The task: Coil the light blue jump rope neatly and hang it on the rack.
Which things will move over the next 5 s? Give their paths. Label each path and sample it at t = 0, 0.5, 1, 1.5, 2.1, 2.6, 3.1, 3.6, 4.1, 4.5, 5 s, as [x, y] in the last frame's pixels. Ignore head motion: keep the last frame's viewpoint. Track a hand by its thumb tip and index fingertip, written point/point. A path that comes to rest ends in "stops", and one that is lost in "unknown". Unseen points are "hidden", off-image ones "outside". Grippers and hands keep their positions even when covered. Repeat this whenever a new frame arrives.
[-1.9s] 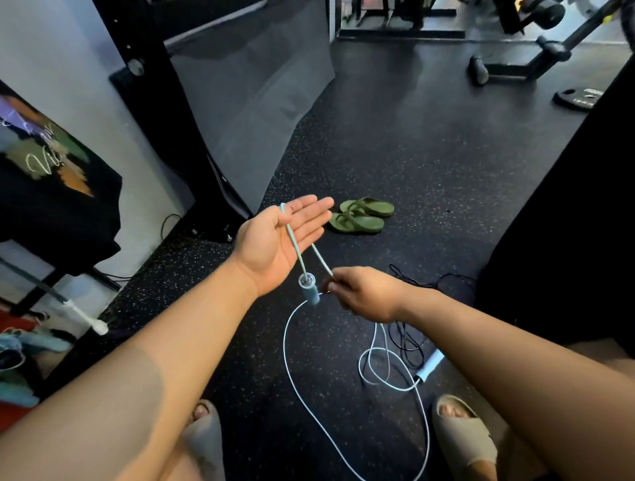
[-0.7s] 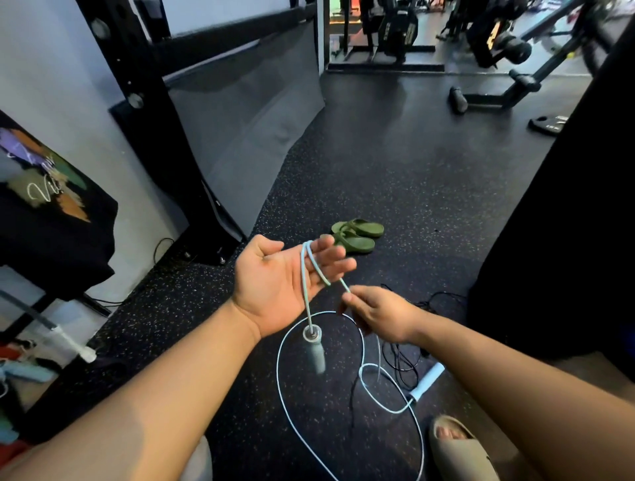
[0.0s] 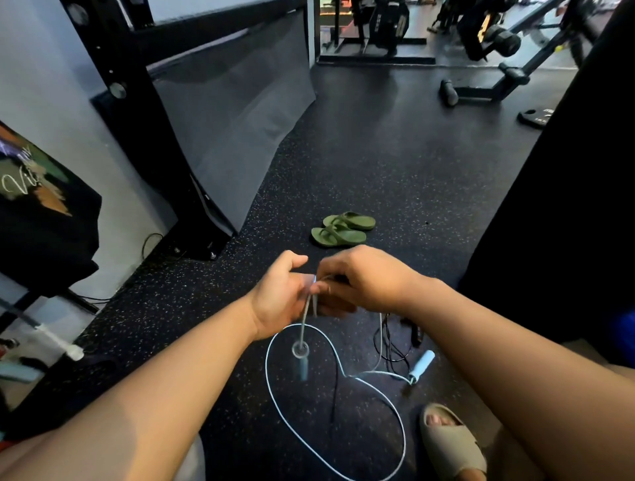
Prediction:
light blue jump rope: [310, 312] [312, 291] [280, 274] [313, 299] [306, 276] [282, 264] [311, 310] [307, 274] [281, 258] [310, 312] [309, 284]
left hand: [311, 260]/[342, 303] [292, 236]/[335, 265] [238, 212]/[287, 215] [305, 243]/[342, 287] [274, 223]/[321, 257] [258, 215]/[304, 226] [310, 230]/[338, 313] [264, 205]/[321, 269] [240, 203]/[293, 223] [308, 234]/[329, 311] [272, 210]/[316, 280]
right hand: [311, 286]/[326, 284] [336, 265]/[346, 286] [313, 302]/[320, 322] [318, 267]/[333, 278] [333, 269]/[339, 294] [308, 297]/[319, 309] [320, 286]/[339, 277] [336, 257]/[349, 273] [313, 311]/[320, 330] [317, 286]/[331, 285] [336, 263]/[346, 277]

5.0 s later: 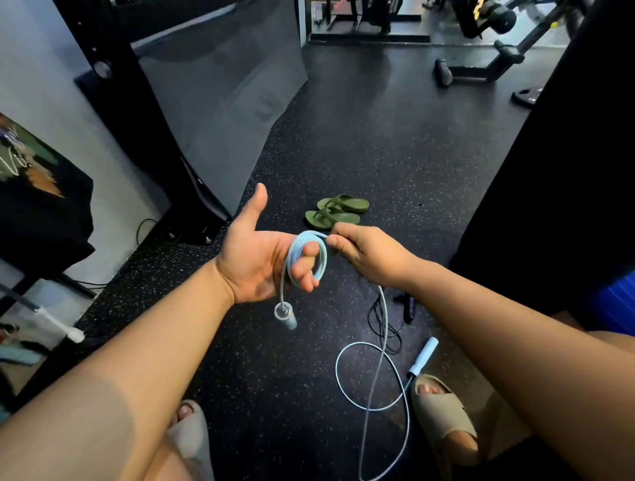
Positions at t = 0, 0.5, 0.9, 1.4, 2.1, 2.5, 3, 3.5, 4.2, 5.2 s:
light blue jump rope: [303, 258] [270, 233] [295, 281] [283, 238] [304, 260] [308, 234] [279, 210] [307, 253] [285, 215] [308, 226]
left hand: [265, 186]/[309, 253] [232, 179]/[287, 205] [284, 200]/[317, 284] [206, 178]/[295, 209] [286, 193]/[333, 275] [252, 165]/[322, 223] [228, 162]/[299, 193] [292, 180]/[330, 259] [225, 167]/[301, 192] [237, 164]/[311, 210]
right hand: [329, 239]/[338, 252] [310, 270]/[319, 279] [305, 252]/[322, 251] [310, 250]/[315, 270] [310, 240]/[323, 240] [328, 222]/[333, 242] [312, 245]/[322, 262] [323, 231]/[327, 231] [323, 262]/[327, 280] [331, 227]/[336, 249]

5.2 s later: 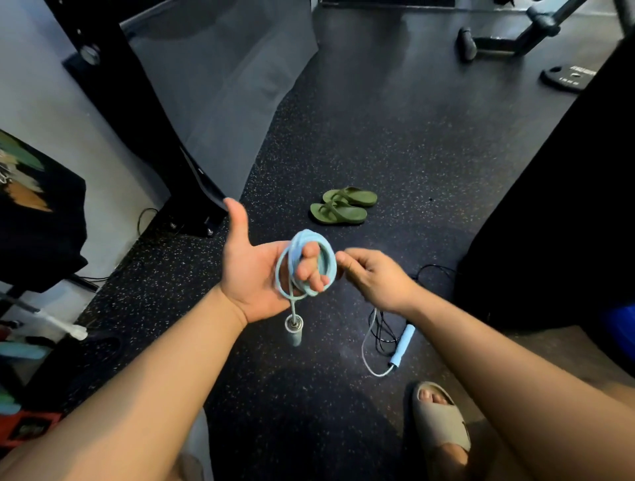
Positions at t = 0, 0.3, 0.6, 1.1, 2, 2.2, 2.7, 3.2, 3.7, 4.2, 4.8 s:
light blue jump rope: [308, 263] [284, 240] [293, 270] [315, 298] [289, 268] [298, 307] [299, 271] [281, 246] [299, 312] [314, 293] [248, 283]
left hand: [228, 199]/[310, 254] [202, 197]/[294, 211] [281, 215]/[322, 271] [283, 209]/[316, 298] [275, 210]/[314, 276] [311, 232]/[321, 324] [237, 193]/[291, 267] [242, 195]/[310, 236] [310, 229]/[318, 324] [299, 219]/[325, 302] [234, 229]/[251, 263]
right hand: [334, 257]/[338, 279] [317, 288]/[323, 312] [317, 290]/[329, 299] [331, 260]/[347, 273] [314, 288]/[319, 293] [322, 284]/[337, 277] [334, 261]/[339, 276] [313, 291]/[318, 296] [316, 307]/[308, 289] [313, 276]/[330, 285] [254, 264]/[256, 280]

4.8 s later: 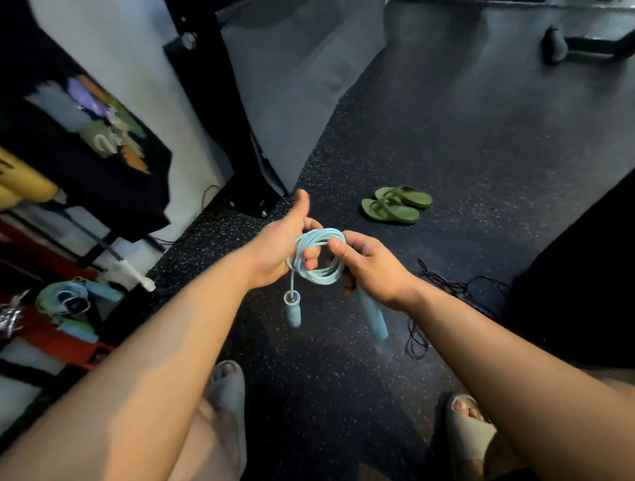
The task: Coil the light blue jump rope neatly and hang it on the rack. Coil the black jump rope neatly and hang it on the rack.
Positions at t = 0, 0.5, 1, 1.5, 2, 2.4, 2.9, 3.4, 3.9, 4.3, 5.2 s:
light blue jump rope: [320, 256] [182, 280] [135, 315] [120, 304] [109, 300] [104, 297] [111, 292] stops
black jump rope: [442, 298] [442, 298] [442, 298] [442, 298] [442, 298] [442, 298] [442, 298] [442, 298] [442, 298] [455, 304] [433, 285]
left hand: [314, 205]/[321, 240] [139, 291]/[151, 274] [79, 327]/[75, 314] [68, 311]/[63, 301] [59, 304]/[59, 300] [63, 307]/[53, 302] [96, 305]/[95, 300] [275, 249]/[272, 250] [431, 295]/[423, 294] [439, 295]/[435, 294] [432, 272]/[425, 264]
right hand: [325, 240]/[322, 256] [153, 268]/[157, 270] [98, 302]/[102, 304] [83, 291]/[85, 288] [78, 292]/[83, 287] [81, 290]/[82, 290] [142, 284]/[144, 284] [332, 286]/[332, 285] [457, 330]/[458, 329] [453, 303]/[454, 294] [439, 266]/[432, 276]

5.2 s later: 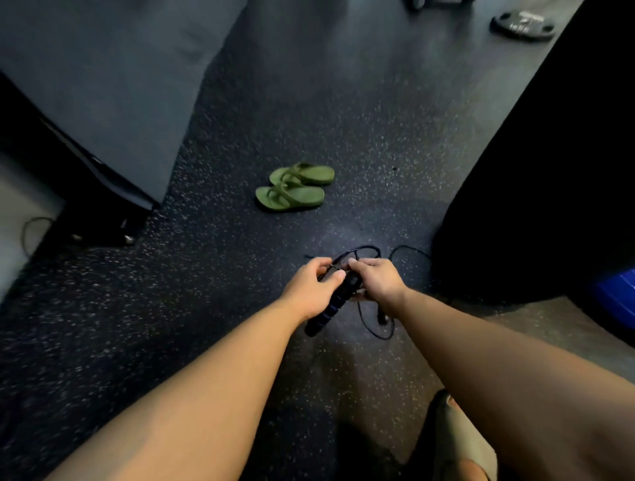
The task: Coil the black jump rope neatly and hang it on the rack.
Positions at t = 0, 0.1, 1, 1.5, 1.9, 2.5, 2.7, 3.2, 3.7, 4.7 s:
black jump rope: [347, 286] [339, 291] [216, 435] [222, 419] [219, 409] [207, 389] [187, 360] [189, 418] [207, 400] [192, 445]
left hand: [341, 272]/[332, 262] [340, 276]/[325, 263] [136, 348]/[161, 385] [152, 360]/[169, 425] [54, 274]/[204, 377] outside/[161, 297] outside/[139, 236] [86, 271]/[221, 366] outside/[191, 366] [111, 310]/[264, 411]
right hand: [348, 261]/[344, 275] [342, 258]/[341, 275] [219, 316]/[223, 326] [183, 325]/[187, 305] [211, 285]/[199, 287] [237, 303]/[241, 325] [234, 350]/[251, 354] [166, 396]/[195, 371] [231, 291]/[248, 319] [188, 373]/[213, 340]

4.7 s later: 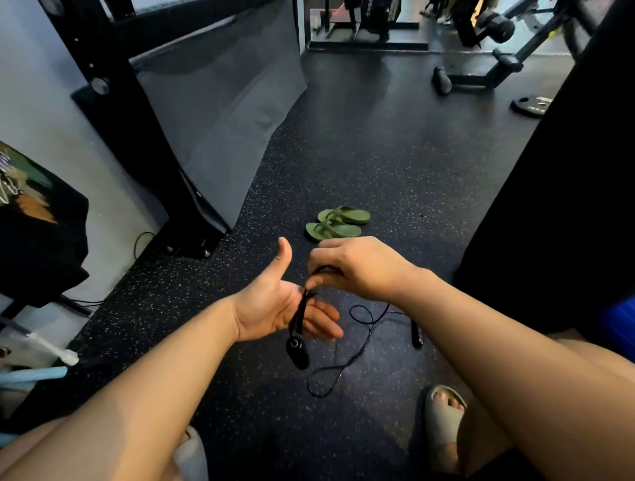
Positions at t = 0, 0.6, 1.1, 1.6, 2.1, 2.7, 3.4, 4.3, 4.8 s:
black jump rope: [303, 322] [280, 267] [267, 270] [311, 310] [285, 267] [277, 277] [282, 284] [263, 254] [281, 294]
left hand: [288, 240]/[335, 321] [197, 208]/[301, 225] [230, 212]/[295, 239] [277, 225]/[340, 307] [200, 212]/[305, 227] [239, 223]/[295, 246] [255, 224]/[312, 266] [178, 210]/[285, 220] [268, 230]/[319, 289]
right hand: [307, 282]/[315, 273] [317, 270]/[321, 287] [303, 285]/[312, 296] [316, 260]/[333, 262] [310, 266]/[319, 291] [297, 297]/[320, 311] [298, 290]/[314, 293] [320, 278]/[328, 297] [297, 284]/[313, 292]

